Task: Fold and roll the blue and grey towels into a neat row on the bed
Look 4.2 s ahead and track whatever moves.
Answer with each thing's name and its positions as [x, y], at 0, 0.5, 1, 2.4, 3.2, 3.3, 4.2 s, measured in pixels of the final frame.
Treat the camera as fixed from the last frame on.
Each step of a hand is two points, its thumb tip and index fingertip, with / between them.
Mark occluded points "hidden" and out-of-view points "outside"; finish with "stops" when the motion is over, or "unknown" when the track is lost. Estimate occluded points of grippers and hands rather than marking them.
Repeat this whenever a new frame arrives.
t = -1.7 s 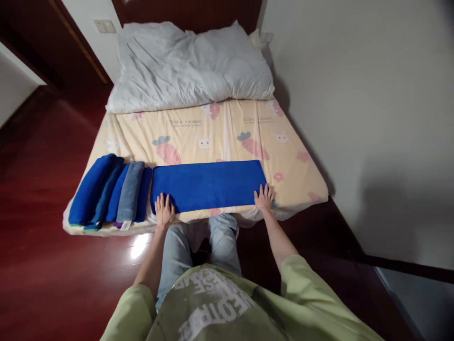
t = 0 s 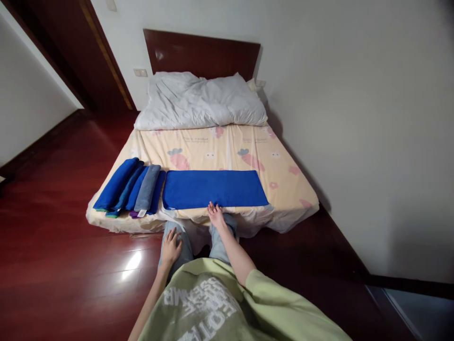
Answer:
blue towel: [214, 189] [214, 189] [214, 189] [216, 192] [214, 183] [213, 182] [194, 176]
left hand: [180, 240]/[181, 233] [179, 241]/[181, 234] [190, 214]/[192, 217] [213, 168]/[214, 167] [207, 152]/[208, 153] [205, 150]/[206, 151] [154, 143]/[152, 139]
right hand: [217, 205]/[214, 204] [216, 204]/[213, 203] [216, 207]/[213, 204] [216, 208]/[213, 206] [235, 194]/[231, 198] [238, 190]/[235, 194] [234, 156]/[239, 166]

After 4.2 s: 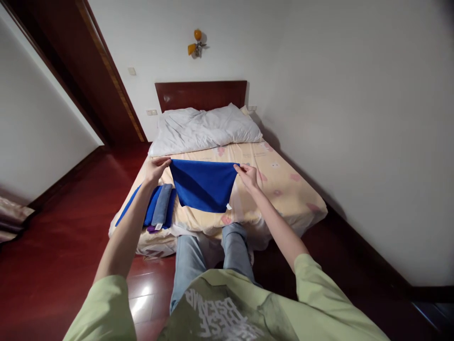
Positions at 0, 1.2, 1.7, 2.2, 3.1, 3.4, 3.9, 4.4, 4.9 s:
blue towel: [204, 185] [213, 207] [210, 179] [212, 203] [212, 207] [212, 209] [212, 210] stops
left hand: [173, 160]/[170, 158] [187, 181]/[185, 182] [184, 192]/[183, 189] [193, 221]/[191, 224] [192, 228]/[190, 228] [192, 231]/[190, 232] [190, 228]/[191, 229] [196, 194]/[194, 196] [195, 190]/[196, 190]
right hand: [235, 164]/[241, 173] [237, 174]/[241, 176] [235, 186]/[237, 189] [232, 218]/[234, 218] [235, 224]/[235, 224] [236, 225]/[237, 227] [233, 222]/[235, 223] [225, 193]/[226, 195] [227, 190]/[227, 192]

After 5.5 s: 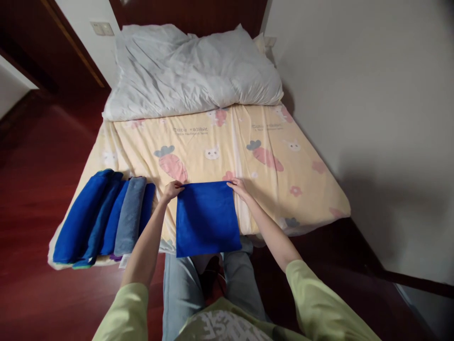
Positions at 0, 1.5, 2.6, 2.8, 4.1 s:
blue towel: [207, 218] [205, 193] [207, 212] [206, 212] [205, 203]
left hand: [183, 188]/[182, 187] [194, 230]/[192, 214] [174, 254]/[187, 240] [175, 253]/[187, 239] [177, 223]/[178, 225]
right hand: [226, 183]/[227, 182] [224, 219]/[221, 205] [240, 238]/[230, 234] [240, 238]/[229, 233] [237, 215]/[234, 215]

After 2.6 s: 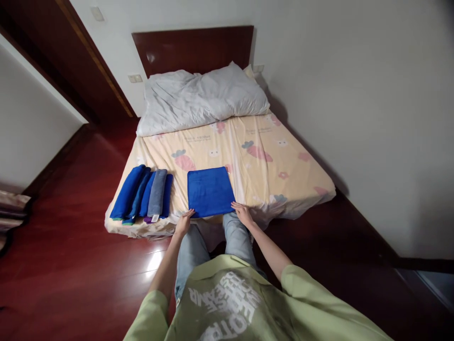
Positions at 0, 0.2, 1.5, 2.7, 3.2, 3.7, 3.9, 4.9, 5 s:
left hand: [187, 221]/[197, 212] [188, 220]/[196, 211] [189, 200]/[190, 203] [190, 200]/[188, 200] [189, 202]/[191, 202] [191, 204]/[194, 199] [194, 206]/[194, 198] [189, 205]/[191, 198] [189, 203]/[191, 199]
right hand: [237, 209]/[228, 206] [237, 210]/[228, 206] [233, 192]/[232, 195] [232, 193]/[233, 195] [234, 194]/[232, 195] [233, 200]/[229, 193] [233, 202]/[228, 193] [235, 195]/[231, 192] [235, 194]/[232, 192]

